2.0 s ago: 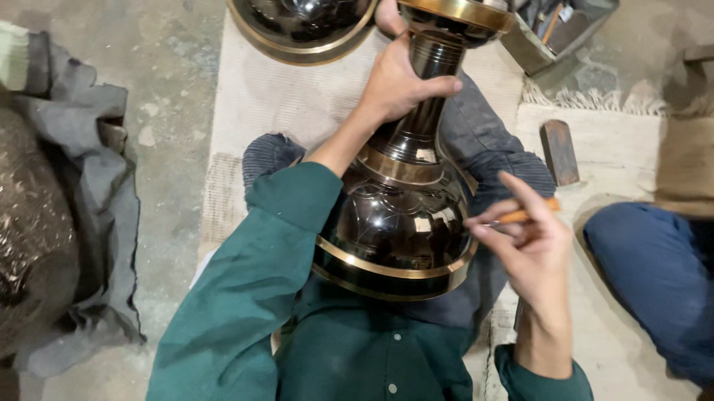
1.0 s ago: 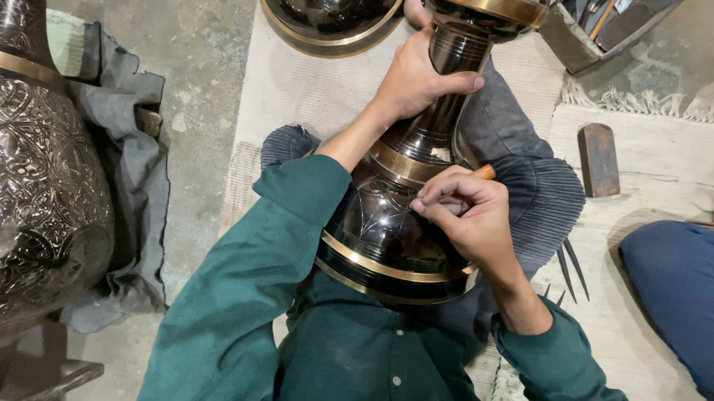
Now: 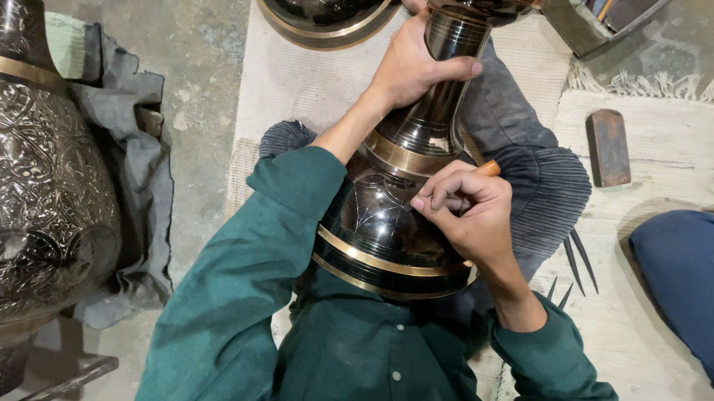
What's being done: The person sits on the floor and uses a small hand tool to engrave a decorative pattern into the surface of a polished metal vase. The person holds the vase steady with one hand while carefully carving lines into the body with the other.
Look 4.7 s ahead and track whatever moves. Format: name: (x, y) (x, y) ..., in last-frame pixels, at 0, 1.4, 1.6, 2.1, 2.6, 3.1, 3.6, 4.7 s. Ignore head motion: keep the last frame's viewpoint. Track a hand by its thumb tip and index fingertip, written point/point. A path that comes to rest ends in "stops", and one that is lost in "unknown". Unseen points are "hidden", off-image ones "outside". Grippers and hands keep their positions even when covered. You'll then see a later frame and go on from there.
dark polished vase with brass bands: (406, 157) (411, 155) (410, 155) (409, 152) (406, 151) (408, 149) (409, 148) (414, 137)
orange-handled engraving tool: (457, 185) (470, 206) (472, 213) (472, 217) (471, 223) (475, 228) (475, 230) (478, 284)
left hand: (475, 69)/(459, 27) (477, 68)/(461, 17) (477, 67)/(461, 13) (475, 63)/(462, 8) (469, 60)/(455, 15) (470, 58)/(454, 6) (470, 59)/(459, 17) (474, 46)/(460, 4)
right hand: (417, 199)/(438, 210) (423, 211)/(442, 225) (427, 215)/(444, 232) (428, 219)/(445, 234) (429, 224)/(443, 238) (429, 229)/(446, 244) (430, 232)/(445, 248) (478, 251)/(470, 256)

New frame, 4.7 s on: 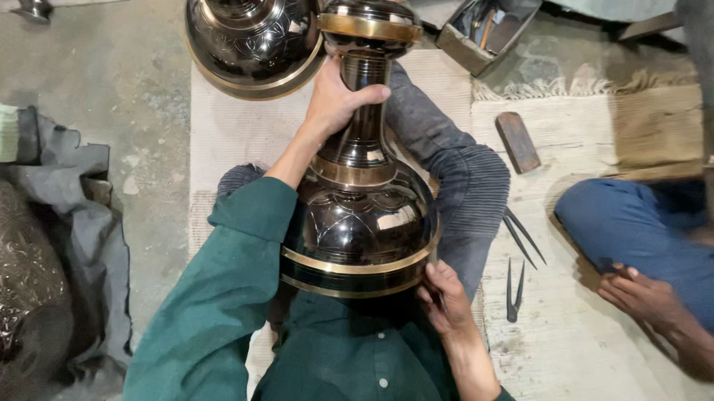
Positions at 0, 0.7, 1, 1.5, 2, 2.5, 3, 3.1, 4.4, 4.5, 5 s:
dark polished vase with brass bands: (354, 173) (363, 172) (360, 165) (361, 162) (352, 163) (369, 169) (355, 173) (347, 174) (375, 185) (377, 182) (377, 193)
orange-handled engraving tool: (438, 299) (427, 315) (426, 304) (433, 292) (419, 315) (452, 319) (445, 360) (431, 363) (494, 267) (495, 266) (490, 276)
left hand: (384, 93)/(369, 63) (387, 87)/(375, 66) (383, 84)/(372, 65) (385, 77)/(372, 54) (374, 72)/(361, 60) (388, 85)/(364, 66) (370, 94)/(357, 78) (361, 93)/(353, 80) (387, 103)/(381, 94) (388, 104)/(378, 94) (394, 110)/(384, 101)
right hand: (433, 267)/(427, 274) (413, 281)/(409, 282) (414, 272)/(410, 275) (423, 264)/(424, 273) (411, 274)/(407, 277) (431, 300)/(423, 300) outside outside (462, 256)/(480, 228) (462, 258)/(477, 231) (454, 268)/(469, 241)

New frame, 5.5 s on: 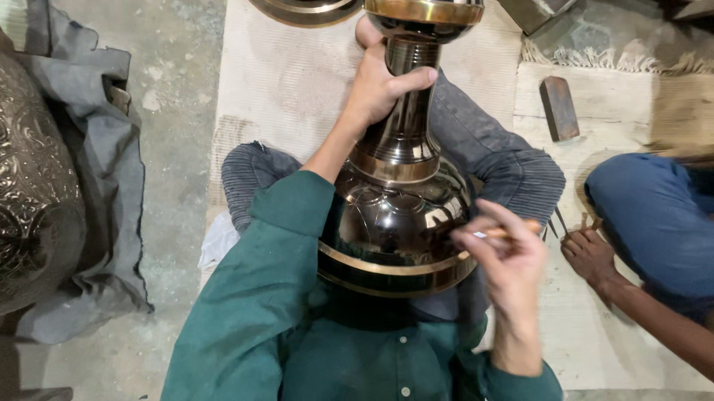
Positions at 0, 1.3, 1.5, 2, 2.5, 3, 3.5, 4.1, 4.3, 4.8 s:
orange-handled engraving tool: (504, 232) (451, 193) (451, 194) (455, 195) (456, 201) (460, 204) (461, 207) (462, 213) stops
right hand: (465, 238)/(481, 205) (416, 193)/(421, 193) (416, 194)/(420, 192) (417, 196)/(426, 200) (420, 200)/(429, 203) (423, 204)/(434, 207) (423, 207)/(433, 211) (424, 213)/(435, 219) stops

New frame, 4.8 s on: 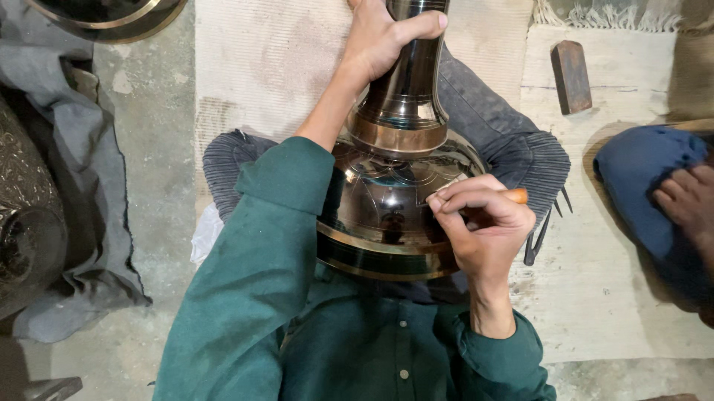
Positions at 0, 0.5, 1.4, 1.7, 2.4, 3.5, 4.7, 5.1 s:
orange-handled engraving tool: (476, 199) (476, 211) (482, 213) (486, 204) (482, 197) stops
left hand: (438, 26)/(416, 4) (436, 28)/(410, 1) (435, 23)/(412, 3) (443, 21)/(418, 10) (438, 15)/(413, 8) (438, 22)/(422, 27) stops
right hand: (433, 199)/(444, 205) (431, 210)/(442, 218) (442, 210)/(452, 208) (445, 193)/(461, 186) (447, 184)/(456, 181) (441, 189)/(449, 187) stops

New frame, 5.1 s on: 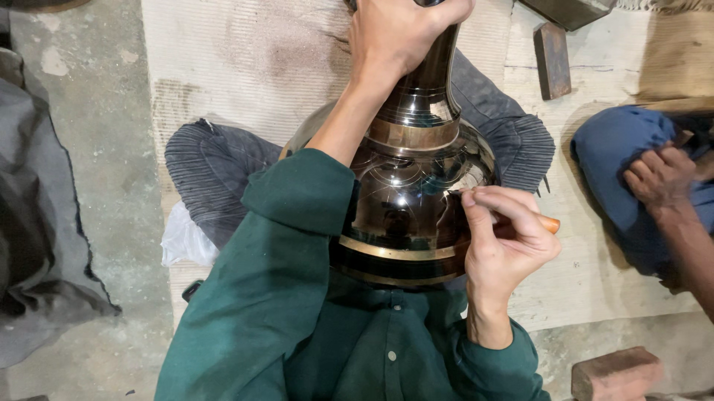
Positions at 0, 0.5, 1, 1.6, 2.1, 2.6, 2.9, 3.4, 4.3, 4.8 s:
orange-handled engraving tool: (507, 209) (502, 212) (496, 214) (496, 215) (490, 221) (487, 224) (483, 223) (485, 220) (481, 228) (571, 227)
left hand: (467, 6)/(435, 9) (468, 4)/(434, 7) (465, 5)/(433, 17) (464, 7)/(432, 17) (464, 6)/(431, 15) (465, 5)/(431, 15) (464, 3)/(430, 10) (467, 0)/(428, 7) (465, 3)/(430, 11) outside
right hand: (466, 193)/(477, 194) (462, 200)/(471, 201) (456, 203)/(465, 205) (456, 206)/(464, 207) (449, 210)/(457, 215) (448, 215)/(453, 218) (445, 216)/(449, 218) (446, 214)/(451, 217) (442, 226)/(448, 230) (508, 254)/(535, 198)

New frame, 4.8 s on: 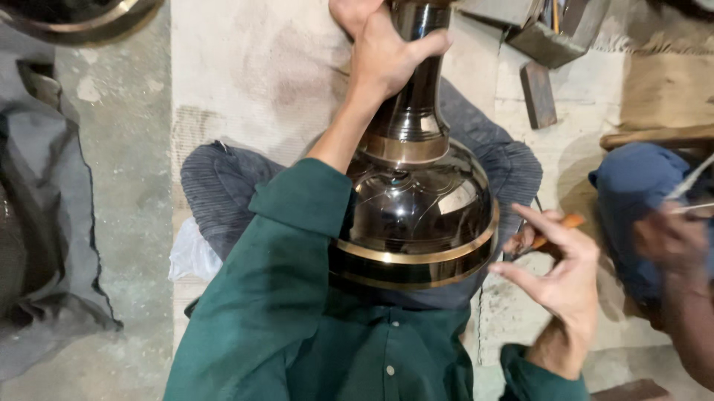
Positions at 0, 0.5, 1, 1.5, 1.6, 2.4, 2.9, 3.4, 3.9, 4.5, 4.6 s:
orange-handled engraving tool: (544, 236) (495, 250) (522, 248) (452, 160) (439, 155) (436, 161) (435, 164) (439, 168) (444, 173) stops
left hand: (443, 40)/(415, 6) (437, 48)/(422, 9) (446, 45)/(416, 31) (444, 41)/(411, 15) (445, 42)/(409, 14) (444, 43)/(406, 15) (444, 46)/(406, 13) (444, 46)/(403, 17) (441, 46)/(403, 17) (442, 47)/(407, 19) (442, 46)/(407, 23)
right hand: (490, 263)/(511, 210) (454, 248)/(473, 224) (480, 273)/(493, 228) (419, 182)/(423, 134) (404, 181)/(402, 144) (403, 181)/(414, 183) (400, 184)/(416, 188) (403, 187)/(422, 194) (406, 193)/(426, 199) stops

